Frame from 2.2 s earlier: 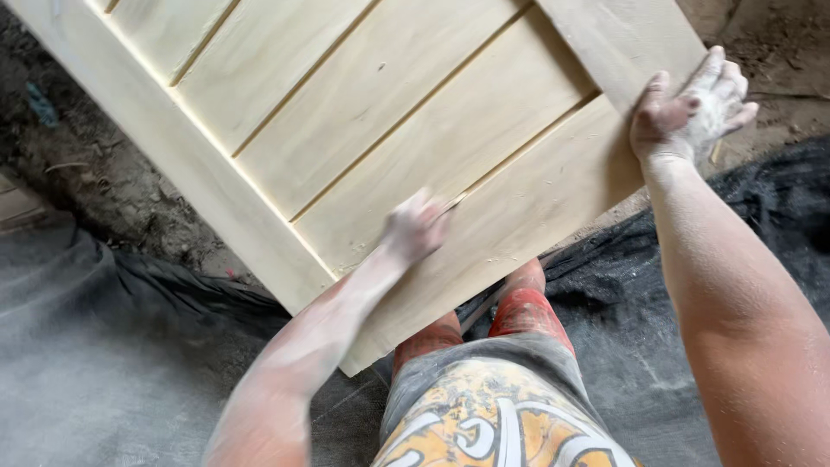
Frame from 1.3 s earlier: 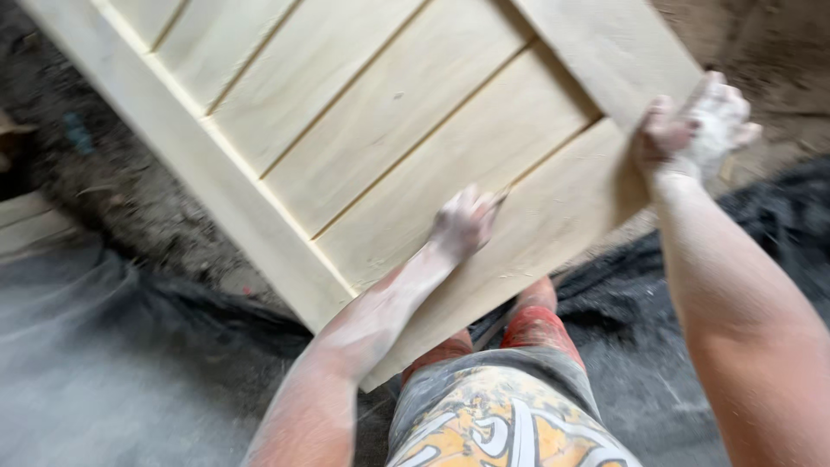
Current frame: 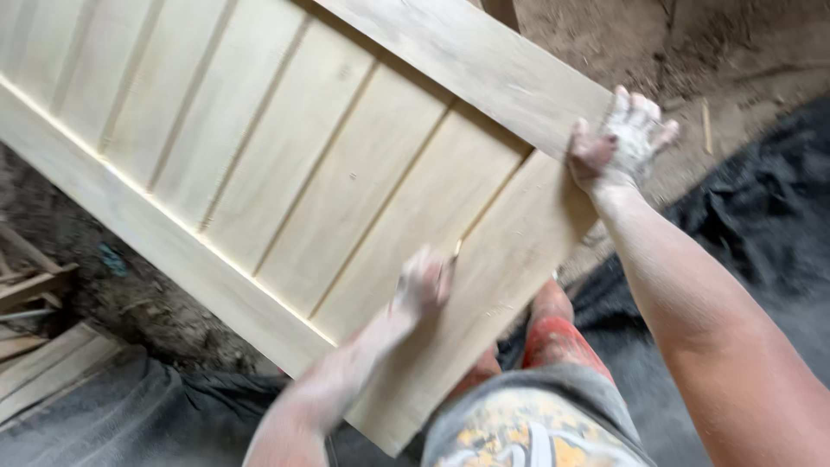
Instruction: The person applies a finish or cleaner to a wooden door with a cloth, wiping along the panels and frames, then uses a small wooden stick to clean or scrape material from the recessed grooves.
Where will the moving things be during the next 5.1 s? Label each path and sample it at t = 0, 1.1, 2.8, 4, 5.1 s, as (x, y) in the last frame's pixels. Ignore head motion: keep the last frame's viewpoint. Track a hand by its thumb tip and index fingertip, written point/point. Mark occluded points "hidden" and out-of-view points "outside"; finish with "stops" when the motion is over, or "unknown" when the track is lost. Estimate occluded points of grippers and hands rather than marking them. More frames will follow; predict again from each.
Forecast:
small wooden stick: (455, 253) (532, 146) (503, 194) (453, 257) (391, 336)
left hand: (450, 264)/(446, 268) (524, 166)/(516, 166) (494, 208)/(494, 210) (441, 273)/(438, 272) (389, 346)/(386, 343)

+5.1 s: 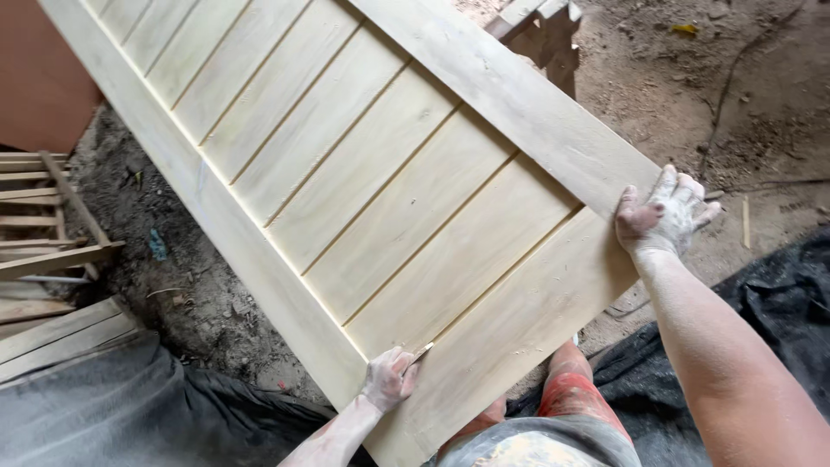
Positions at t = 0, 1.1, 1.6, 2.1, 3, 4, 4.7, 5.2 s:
small wooden stick: (420, 354) (452, 327) (532, 247) (525, 260) (518, 265) (558, 223) (478, 309) (531, 257)
left hand: (416, 363)/(415, 359) (445, 335)/(440, 334) (532, 254)/(528, 254) (521, 262)/(515, 272) (514, 274)/(520, 262) (559, 230)/(559, 226) (477, 314)/(480, 303) (525, 267)/(525, 263)

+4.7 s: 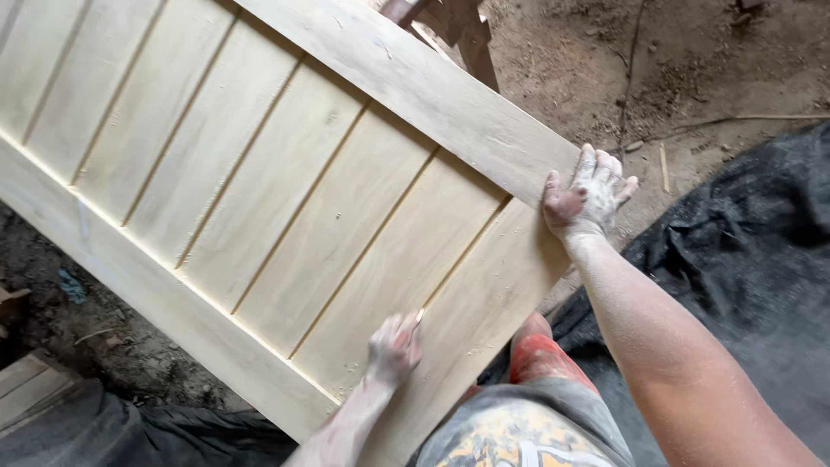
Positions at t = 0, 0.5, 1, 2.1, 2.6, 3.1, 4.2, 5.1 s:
small wooden stick: (418, 319) (460, 258) (451, 270) (486, 227) (385, 368) (509, 205) (497, 217) (501, 214)
left hand: (417, 325)/(418, 313) (456, 269)/(456, 265) (449, 282)/(450, 273) (480, 238)/(477, 237) (389, 368)/(386, 357) (506, 221)/(498, 223) (487, 237)/(487, 226) (486, 237)/(483, 223)

